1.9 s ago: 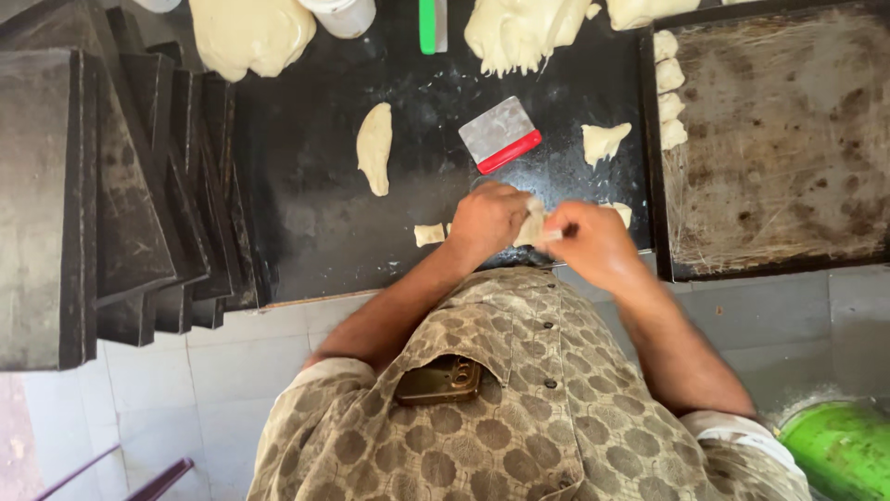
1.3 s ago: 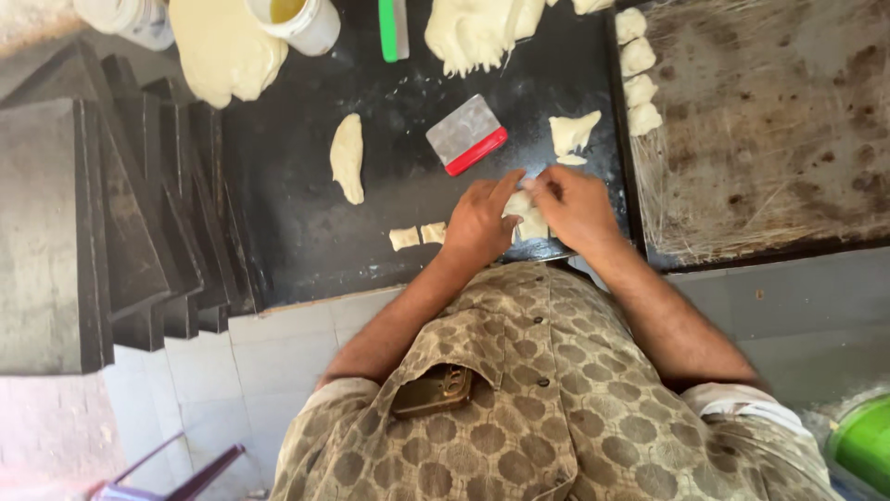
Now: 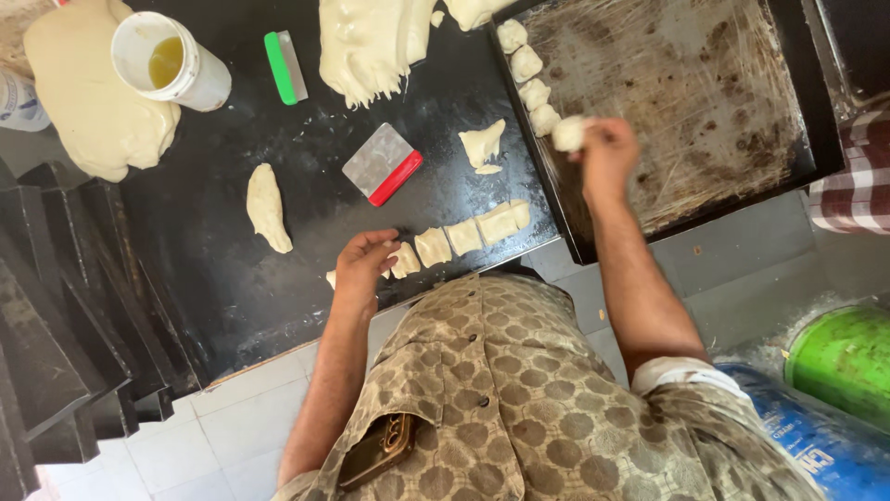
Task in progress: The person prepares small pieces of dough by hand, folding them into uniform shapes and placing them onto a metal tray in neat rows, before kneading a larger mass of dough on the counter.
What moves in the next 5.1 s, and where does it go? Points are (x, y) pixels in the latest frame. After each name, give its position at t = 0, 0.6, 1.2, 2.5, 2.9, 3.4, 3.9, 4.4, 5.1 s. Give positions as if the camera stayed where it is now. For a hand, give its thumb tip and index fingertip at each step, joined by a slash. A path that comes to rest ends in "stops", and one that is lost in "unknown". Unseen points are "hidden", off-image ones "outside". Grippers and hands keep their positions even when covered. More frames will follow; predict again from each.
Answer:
small dough piece: (569, 134) (549, 152) stops
small dough piece: (332, 278) (356, 270) (387, 260) (418, 250) (424, 231) (408, 251) (420, 241) (429, 233) (425, 235)
left hand: (387, 242)/(389, 233) (360, 279)/(337, 260) (393, 265)/(381, 239) (416, 256)/(407, 231) (418, 242)/(421, 221) (402, 260)/(401, 241) (415, 253)/(415, 237) (429, 243)/(420, 227) (418, 236)/(426, 223)
right hand: (583, 123)/(582, 124) (481, 181)/(480, 172) (453, 162)/(462, 154) (415, 233)/(417, 223) (427, 248)/(423, 244) (421, 234)/(419, 228) (486, 151)/(482, 149) (473, 200)/(466, 174) (420, 269)/(414, 250)

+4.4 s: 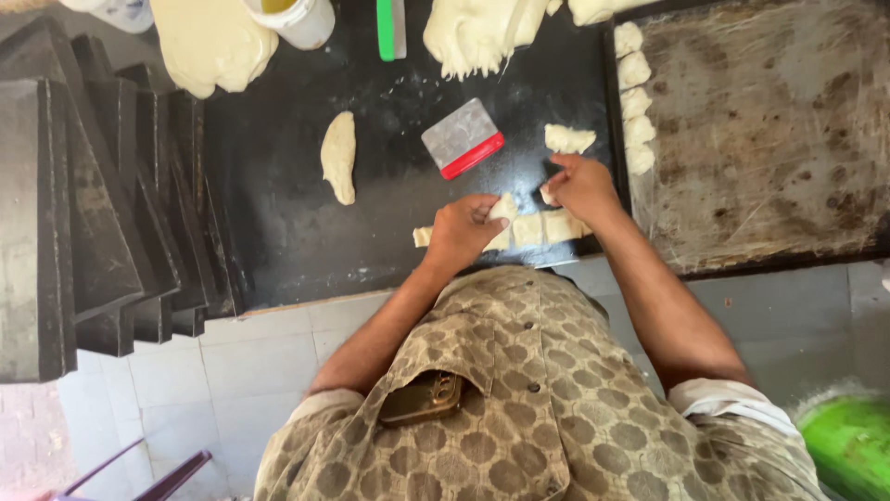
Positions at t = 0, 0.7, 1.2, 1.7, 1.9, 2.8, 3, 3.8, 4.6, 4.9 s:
small dough piece: (502, 210) (503, 210) (580, 200) (639, 184) stops
small dough piece: (423, 237) (423, 237) (423, 237) (423, 237) (436, 238) (438, 238) (428, 240) (386, 247) (499, 212) (492, 223)
left hand: (504, 220)/(497, 201) (497, 210)/(506, 199) (519, 211)/(519, 195) (453, 205)/(450, 197) (434, 221)/(420, 204) (447, 241)/(443, 229) (433, 243)/(429, 233) (384, 247)/(378, 231) (490, 212)/(490, 193) (493, 231)/(494, 208)
right hand: (549, 188)/(548, 160) (498, 242)/(499, 221) (591, 209)/(601, 189) (709, 174)/(710, 175) (703, 190)/(702, 198) (550, 140)/(555, 113) (499, 95)/(495, 72) (503, 99)/(495, 92) (510, 215)/(512, 183) (500, 222)/(505, 210)

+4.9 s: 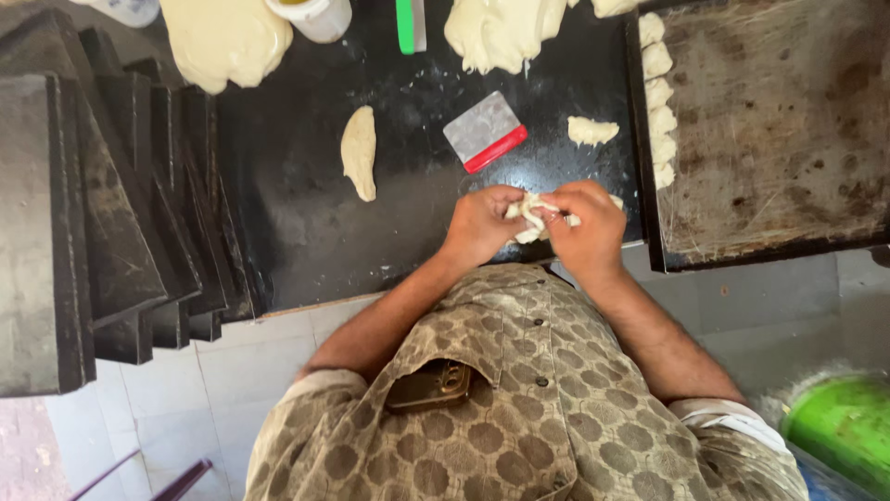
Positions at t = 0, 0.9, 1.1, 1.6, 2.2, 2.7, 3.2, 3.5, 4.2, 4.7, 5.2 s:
small dough piece: (531, 210) (550, 222) (532, 212) (553, 224) (673, 201) stops
small dough piece: hidden hidden hidden hidden (488, 231) (486, 215) (489, 222) (496, 230) (523, 215) (546, 208) (552, 212)
left hand: (529, 219)/(529, 197) (548, 231)/(544, 204) (530, 218)/(534, 200) (525, 223)/(532, 211) (494, 233)/(472, 221) (491, 216)/(478, 200) (490, 223)/(484, 207) (498, 230)/(490, 217) (511, 212)/(510, 198) (551, 207)/(552, 191) (560, 214)/(558, 198)
right hand: (541, 209)/(547, 197) (559, 208)/(558, 202) (543, 237)/(542, 222) (563, 229)/(570, 204) (678, 202)/(692, 192) (667, 193)/(667, 187) (595, 136)/(606, 113) (598, 133)/(600, 129) (548, 224)/(545, 204) (560, 222)/(567, 204) (577, 211)/(571, 186)

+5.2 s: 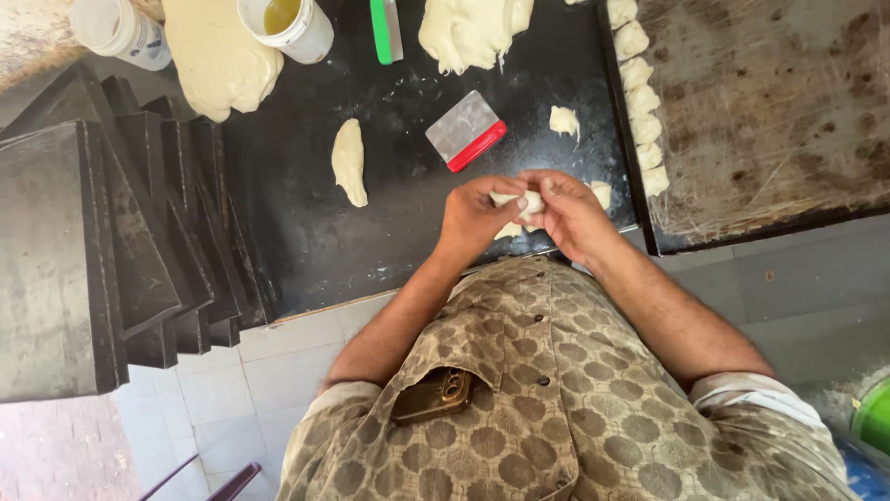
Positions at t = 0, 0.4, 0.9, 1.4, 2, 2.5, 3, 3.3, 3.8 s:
small dough piece: (517, 203) (519, 212) (508, 212) (516, 203) (599, 209) (666, 211) stops
small dough piece: (508, 230) (508, 230) (508, 230) (508, 230) (508, 230) (509, 225) (488, 226) (482, 222) (513, 208)
left hand: (521, 204)/(520, 189) (506, 219)/(510, 200) (516, 225)/(505, 170) (521, 204)/(522, 184) (524, 212)/(531, 198) (517, 226)/(502, 205) (489, 230)/(483, 214) (474, 227)/(472, 211) (512, 208)/(508, 191)
right hand: (536, 200)/(528, 176) (512, 212)/(515, 205) (556, 172)/(561, 162) (525, 225)/(523, 207) (594, 218)/(613, 194) (726, 197)/(728, 199) (561, 179)/(560, 160) (512, 207)/(509, 196) (521, 211)/(524, 201)

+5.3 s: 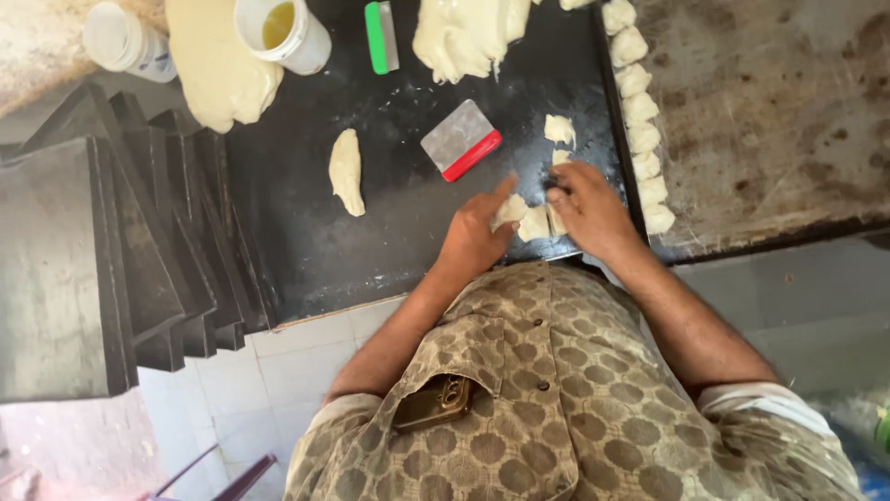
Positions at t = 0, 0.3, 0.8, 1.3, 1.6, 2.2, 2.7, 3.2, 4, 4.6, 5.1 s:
small dough piece: (509, 212) (513, 217) (526, 221) (729, 246) (672, 245) stops
small dough piece: (534, 224) (534, 224) (534, 224) (534, 224) (538, 220) (475, 228) (491, 225) (504, 216) (511, 225) (507, 214) (497, 205)
left hand: (515, 225)/(512, 179) (515, 224)/(507, 200) (511, 226)/(524, 209) (507, 209)/(507, 203) (536, 230)/(523, 215) (469, 235)/(470, 212) (484, 234)/(484, 210) (505, 216)/(506, 189) (502, 217)/(505, 206) (512, 227)/(506, 185) (499, 204)/(508, 187)
right hand: (550, 191)/(555, 172) (527, 208)/(533, 207) (518, 236)/(527, 206) (743, 248)/(762, 251) (735, 233)/(738, 238) (565, 174)/(559, 154) (498, 215)/(497, 194) (516, 229)/(511, 227) (514, 247)/(518, 238) (526, 199)/(533, 197) (503, 225)/(500, 214)

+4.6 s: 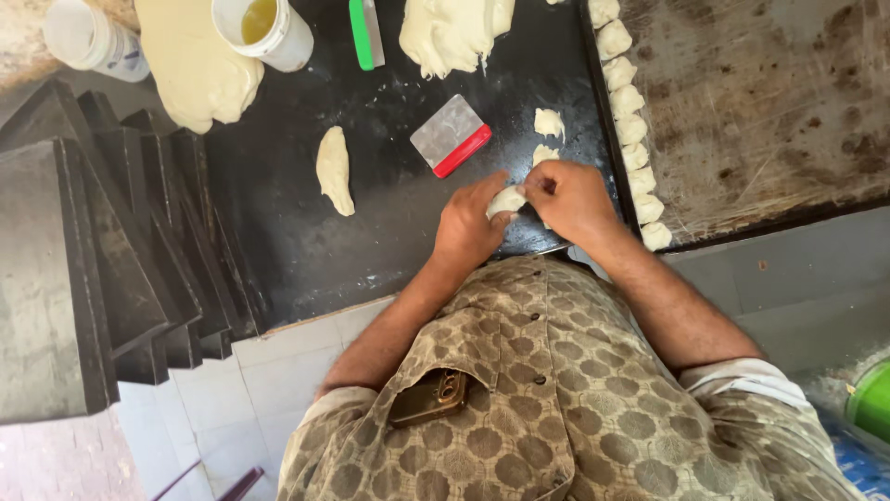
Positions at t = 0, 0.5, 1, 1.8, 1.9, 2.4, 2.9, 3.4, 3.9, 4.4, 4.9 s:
small dough piece: (506, 202) (495, 193) outside hidden hidden hidden outside stops
small dough piece: (565, 203) (565, 203) (565, 203) (565, 203) (566, 210) (533, 216) (540, 199) (512, 195) (508, 194) (527, 199) (521, 197)
left hand: (510, 215)/(504, 173) (495, 193)/(504, 176) (463, 190)/(464, 178) (456, 204)/(461, 200) (464, 210)/(466, 203) (519, 226)/(526, 202) (525, 190)/(530, 173) (497, 208)/(493, 169) (509, 196)/(505, 207) (532, 215)/(529, 163) (510, 205)/(517, 186)
right hand: (525, 186)/(531, 184) (503, 213)/(500, 201) (686, 12)/outside (575, 190)/(576, 174) (574, 212)/(574, 197) (543, 209)/(544, 185) (549, 213)/(549, 204) (520, 204)/(523, 185) (559, 284)/(551, 274) (551, 179)/(551, 183) (516, 226)/(513, 213)

